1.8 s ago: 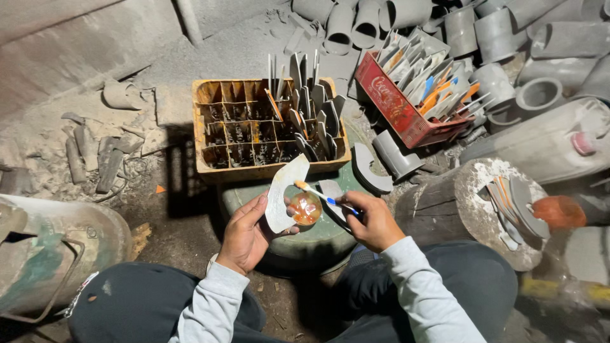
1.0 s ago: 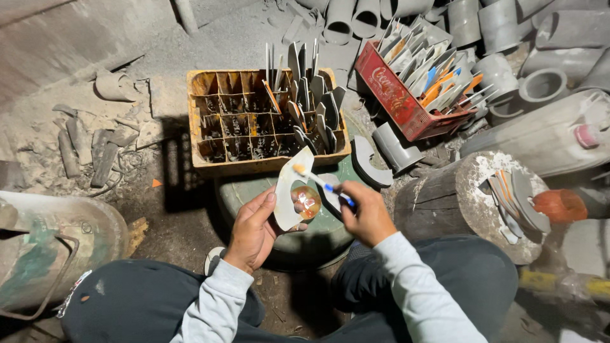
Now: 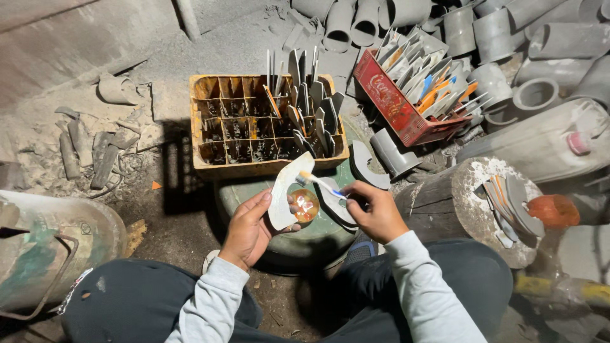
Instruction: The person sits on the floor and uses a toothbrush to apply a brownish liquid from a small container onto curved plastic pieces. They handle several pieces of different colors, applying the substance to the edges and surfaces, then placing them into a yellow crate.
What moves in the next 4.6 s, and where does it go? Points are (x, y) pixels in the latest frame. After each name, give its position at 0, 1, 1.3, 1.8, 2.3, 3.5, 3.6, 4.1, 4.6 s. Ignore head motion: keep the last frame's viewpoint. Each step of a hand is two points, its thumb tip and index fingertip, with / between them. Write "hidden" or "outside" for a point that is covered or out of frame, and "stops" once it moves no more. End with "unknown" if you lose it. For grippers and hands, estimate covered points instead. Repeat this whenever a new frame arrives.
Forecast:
blue and white toothbrush: (332, 190) (343, 179) (345, 177) (339, 197) (326, 196) (346, 178) (350, 174) (350, 181) (344, 186)
right hand: (352, 202)/(347, 194) (359, 193)/(354, 184) (361, 193)/(356, 184) (355, 205)/(347, 197) (348, 204)/(342, 193) (361, 190)/(356, 182) (364, 187)/(360, 178) (367, 194)/(363, 185) (358, 200)/(356, 193)

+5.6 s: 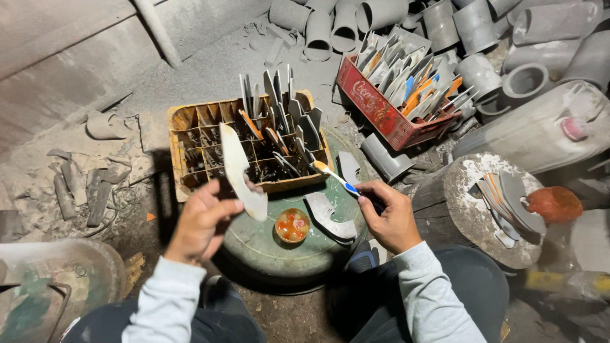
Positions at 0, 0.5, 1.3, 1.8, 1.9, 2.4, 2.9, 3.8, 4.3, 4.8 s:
blue and white toothbrush: (345, 183) (339, 181) (342, 177) (354, 167) (356, 166) (360, 166) (376, 154) (311, 224) (317, 266) (318, 209)
wide off-white curved plastic piece: (235, 170) (250, 93) (241, 96) stops
light gray hooked plastic piece: (324, 218) (324, 218) (324, 218) (324, 218) (324, 218) (340, 226) (335, 209) (246, 224) (255, 225) (263, 226)
left hand: (241, 203)/(249, 187) (257, 118)/(250, 106) (246, 129)/(247, 126) (321, 214)/(327, 211) (319, 213)/(322, 212) (320, 216)/(328, 216) (319, 229)/(326, 210) (237, 242)/(251, 224) (245, 238)/(262, 225) (249, 242)/(273, 238)
right hand: (362, 198)/(357, 189) (358, 192)/(353, 185) (359, 188)/(354, 179) (371, 183)/(367, 172) (375, 183)/(370, 173) (378, 184)/(374, 173) (383, 173)/(383, 163) (328, 234)/(328, 227) (334, 268)/(329, 262) (328, 225)/(325, 216)

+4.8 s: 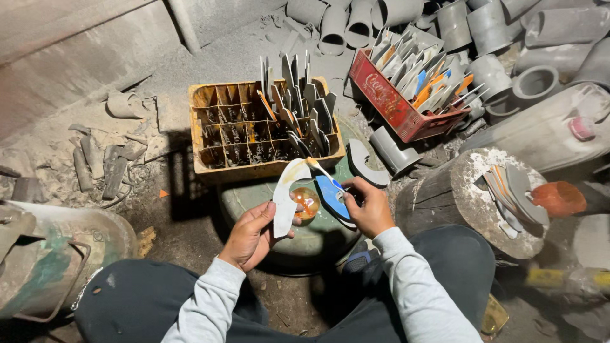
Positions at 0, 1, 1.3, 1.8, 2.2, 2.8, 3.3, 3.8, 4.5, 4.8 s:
blue and white toothbrush: (334, 181) (320, 185) (336, 176) (326, 180) (313, 202) (314, 193) (328, 177) (336, 171) (328, 183) (318, 207)
light gray hooked plastic piece: (283, 191) (281, 186) (280, 183) (283, 187) (279, 186) (285, 186) (275, 181) (269, 188) (295, 204) (302, 236)
left hand: (271, 203)/(292, 203) (267, 200)/(288, 196) (268, 202)/(289, 195) (269, 203)/(291, 203) (268, 203)/(289, 203) (274, 207)/(293, 207) (269, 207)/(286, 195) (290, 220)/(287, 183) (277, 232)/(244, 168) (282, 262)/(292, 232)
right hand: (343, 196)/(340, 188) (336, 199)/(333, 190) (349, 189)/(347, 180) (343, 197)/(336, 184) (341, 209)/(330, 198) (330, 206)/(322, 197) (339, 193)/(337, 184) (340, 187)/(325, 187) (332, 210)/(330, 203) (330, 230)/(328, 216)

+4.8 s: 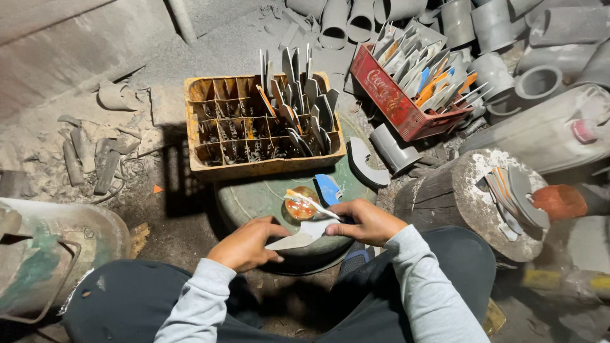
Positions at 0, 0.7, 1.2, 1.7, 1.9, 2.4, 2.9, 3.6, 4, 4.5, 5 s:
blue and white toothbrush: (317, 207) (317, 205) (316, 204) (322, 192) (315, 199) (324, 193) (327, 185) (339, 180) (312, 201) (343, 180) (364, 154)
light gray hooked plastic piece: (301, 236) (269, 204) (272, 205) (276, 207) (280, 205) (277, 203) (288, 204) (279, 195) (286, 201) (274, 195) (215, 167)
left hand: (279, 262)/(290, 232) (259, 235)/(256, 211) (259, 234)/(259, 210) (265, 236)/(263, 213) (267, 235)/(265, 213) (268, 233)/(264, 211) (274, 237)/(270, 215) (281, 226)/(272, 211) (274, 227)/(273, 212) (262, 225)/(261, 204) (245, 198)/(246, 185)
right hand: (329, 230)/(328, 215) (330, 212)/(329, 203) (332, 212)/(329, 204) (339, 207)/(334, 197) (334, 210)/(328, 196) (341, 205)/(337, 191) (338, 200)/(337, 188) (349, 192)/(348, 187) (331, 217)/(327, 200) (358, 193)/(356, 188) (372, 178)/(364, 175)

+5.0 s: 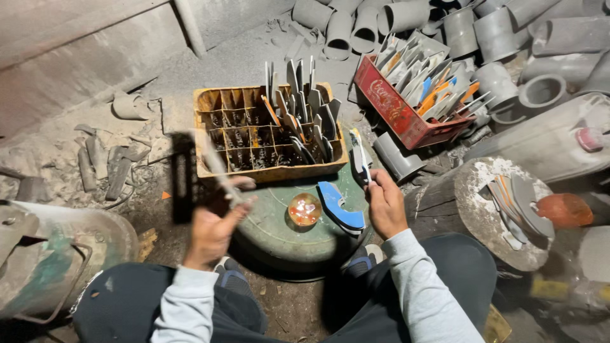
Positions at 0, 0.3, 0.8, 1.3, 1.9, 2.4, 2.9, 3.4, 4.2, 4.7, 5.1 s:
blue and white toothbrush: (363, 159) (368, 156) (319, 153) (280, 89) (270, 91) (257, 104) (255, 96) (339, 202) (345, 223) (346, 179) (315, 209)
light gray hooked plastic piece: (218, 171) (202, 169) (291, 180) (269, 117) (271, 121) (271, 126) (269, 128) stops
blue curved plastic piece: (335, 207) (335, 207) (335, 207) (335, 207) (335, 207) (335, 207) (335, 207) (328, 204) (317, 243) (314, 231) (257, 181)
left hand: (247, 201)/(248, 189) (235, 203)/(230, 186) (297, 229)/(290, 192) (274, 204)/(250, 173) (278, 211)/(262, 184) (282, 217)/(266, 191) (283, 221)/(267, 195) (287, 228)/(273, 200) (304, 248)/(304, 229) (287, 255)/(300, 227) (256, 209)/(255, 187)
right hand: (371, 182)/(363, 179) (366, 181)/(358, 173) (290, 182)/(289, 169) (270, 120)/(274, 100) (271, 120)/(269, 107) (269, 128)/(267, 108) (266, 119)/(272, 106) (337, 221)/(344, 206) (354, 258)/(344, 242) (342, 201)/(346, 199) (328, 218)/(325, 205)

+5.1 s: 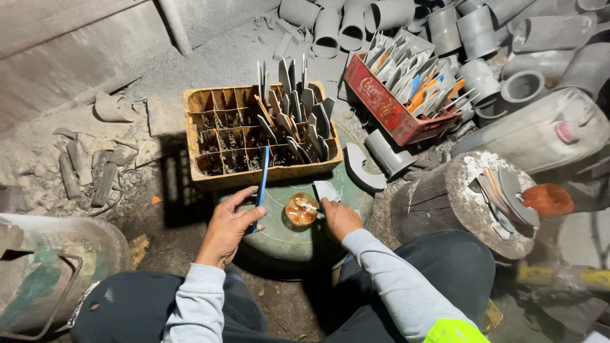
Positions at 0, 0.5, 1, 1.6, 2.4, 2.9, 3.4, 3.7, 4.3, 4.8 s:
blue and white toothbrush: (316, 210) (322, 218) (331, 208) (326, 190) (342, 178) (342, 178) (318, 199) (316, 197) (321, 190) (322, 189)
blue curved plastic piece: (263, 183) (266, 187) (276, 197) (293, 197) (286, 191) (285, 189) (288, 190) (291, 193) (287, 189) (295, 194)
left hand: (261, 211)/(258, 189) (267, 210)/(260, 189) (270, 210)/(283, 204) (281, 213)/(299, 214) (271, 207)/(291, 205) (268, 203)/(289, 206) (268, 201)/(289, 210) (272, 204)/(292, 212) (272, 206)/(291, 207) (283, 215)/(300, 214)
right hand: (330, 217)/(326, 205) (335, 224)/(335, 215) (347, 219)/(343, 217) (336, 200)/(334, 191) (347, 190)/(346, 180) (353, 189)/(351, 181) (333, 205)/(328, 194) (331, 203)/(326, 192) (332, 202)/(327, 192) (337, 197)/(333, 189)

